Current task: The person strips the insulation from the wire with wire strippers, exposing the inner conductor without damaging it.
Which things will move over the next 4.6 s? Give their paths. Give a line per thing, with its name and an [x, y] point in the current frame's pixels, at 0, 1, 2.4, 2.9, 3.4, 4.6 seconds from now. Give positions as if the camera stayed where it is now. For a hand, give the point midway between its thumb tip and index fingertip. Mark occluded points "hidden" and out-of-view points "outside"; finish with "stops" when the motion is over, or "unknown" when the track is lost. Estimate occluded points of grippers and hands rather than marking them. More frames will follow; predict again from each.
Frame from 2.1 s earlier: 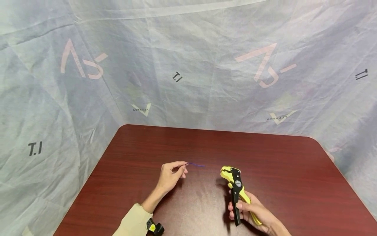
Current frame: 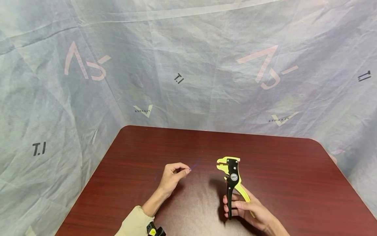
thin purple wire: [177, 169] [178, 169] [183, 173] stops
yellow and black wire stripper: [234, 183] [229, 181] [223, 185] [221, 188] stops
left hand: [190, 172] [192, 169] [197, 174] [198, 176] stops
right hand: [230, 192] [225, 190] [220, 194] [219, 198] [220, 200] [216, 209]

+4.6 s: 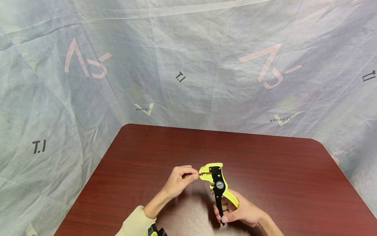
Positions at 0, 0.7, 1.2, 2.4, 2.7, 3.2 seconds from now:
thin purple wire: [183, 174] [182, 174] [182, 174] [184, 171] [174, 170] [178, 171]
yellow and black wire stripper: [221, 190] [220, 191] [219, 192] [230, 184] [241, 182] [244, 183]
left hand: [199, 177] [198, 179] [198, 178] [197, 175] [188, 172] [193, 172]
right hand: [217, 208] [217, 214] [215, 216] [225, 207] [235, 204] [237, 204]

